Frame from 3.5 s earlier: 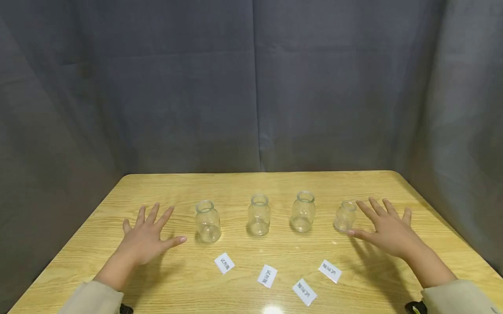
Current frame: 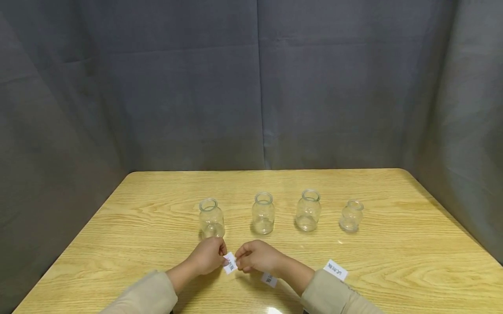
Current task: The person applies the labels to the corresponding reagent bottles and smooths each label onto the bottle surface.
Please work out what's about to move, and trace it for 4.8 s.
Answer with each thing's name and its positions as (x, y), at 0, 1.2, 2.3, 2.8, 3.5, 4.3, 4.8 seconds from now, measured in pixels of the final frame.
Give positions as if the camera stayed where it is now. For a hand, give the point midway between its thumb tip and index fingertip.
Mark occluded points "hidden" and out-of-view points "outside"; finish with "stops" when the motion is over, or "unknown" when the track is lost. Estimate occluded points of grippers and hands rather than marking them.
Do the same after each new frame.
white printed label: (230, 263) (238, 247) (257, 229) (263, 231) (266, 234) (267, 230) (265, 228)
left hand: (229, 254) (235, 237) (250, 225) (255, 225) (257, 228) (258, 223) (258, 223)
right hand: (238, 255) (245, 245) (258, 222) (263, 223) (266, 225) (268, 221) (274, 219)

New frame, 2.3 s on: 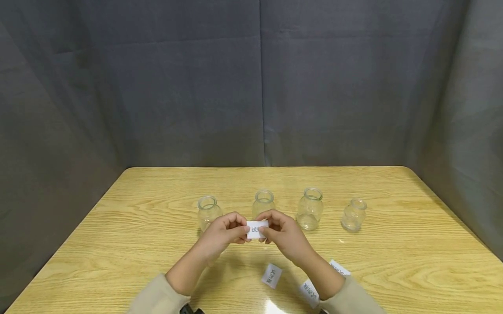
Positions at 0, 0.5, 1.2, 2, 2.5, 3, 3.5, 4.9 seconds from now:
white printed label: (257, 229) (263, 231) (267, 234) (267, 230) (266, 228) (266, 231) (264, 233) (268, 240)
left hand: (250, 224) (255, 225) (258, 228) (258, 223) (258, 222) (262, 224) (264, 225) (258, 231)
right hand: (258, 222) (263, 222) (266, 225) (269, 220) (275, 218) (269, 224) (263, 226) (266, 231)

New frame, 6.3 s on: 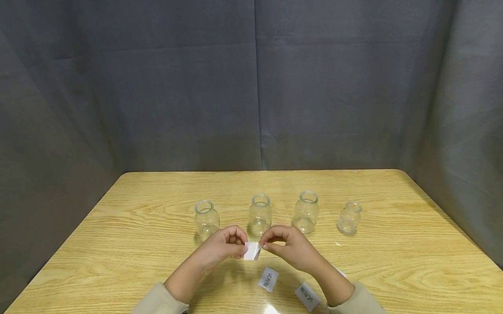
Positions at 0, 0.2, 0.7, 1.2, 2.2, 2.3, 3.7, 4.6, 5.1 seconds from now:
white printed label: (258, 251) (257, 254) (258, 254) (253, 257) (242, 254) (241, 254) (211, 239) (208, 234) (208, 233)
blank white backing paper: (250, 251) (249, 252) (245, 258) (237, 268) (238, 275) stops
left hand: (248, 241) (248, 243) (243, 247) (236, 256) (237, 244) (236, 244) (209, 233) (205, 229) (204, 229)
right hand: (262, 240) (261, 242) (261, 241) (254, 242) (243, 243) (242, 243) (222, 232) (219, 227) (218, 227)

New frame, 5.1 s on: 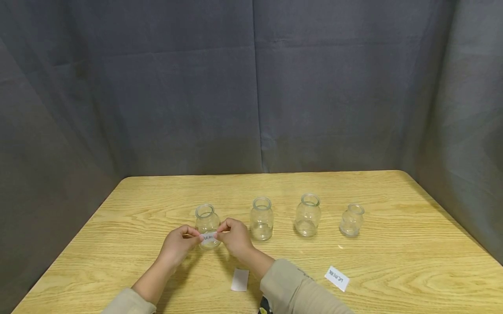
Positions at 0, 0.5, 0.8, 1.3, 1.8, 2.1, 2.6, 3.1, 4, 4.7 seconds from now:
right hand: (219, 230) (218, 230) (219, 231) (220, 225) (218, 223) (218, 224) (219, 225) (218, 223) (227, 230) (242, 236)

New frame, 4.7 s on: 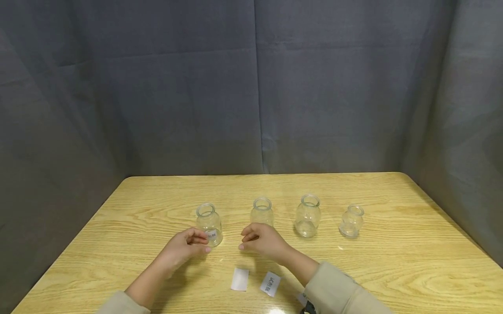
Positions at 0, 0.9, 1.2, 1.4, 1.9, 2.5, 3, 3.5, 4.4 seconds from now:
white printed label: (270, 283) (270, 283) (270, 283) (270, 284) (270, 285) (270, 286) (269, 280) (267, 262) (267, 244)
left hand: (213, 238) (236, 244) (244, 249) (249, 252) (253, 256) (258, 263) (262, 263) (262, 248) (263, 238)
right hand: (242, 236) (261, 256) (265, 261) (269, 266) (273, 272) (272, 272) (274, 269) (273, 253) (272, 235)

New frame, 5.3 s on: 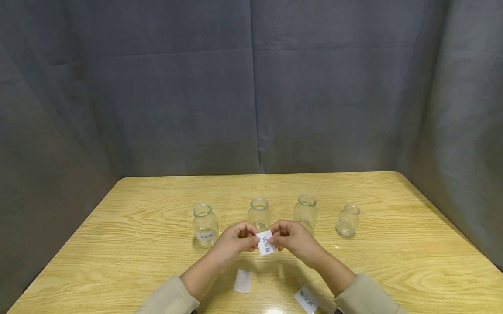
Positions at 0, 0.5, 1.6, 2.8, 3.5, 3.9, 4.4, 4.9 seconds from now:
right hand: (268, 234) (268, 231) (268, 235) (266, 236) (273, 231) (266, 239) (264, 242) (264, 244)

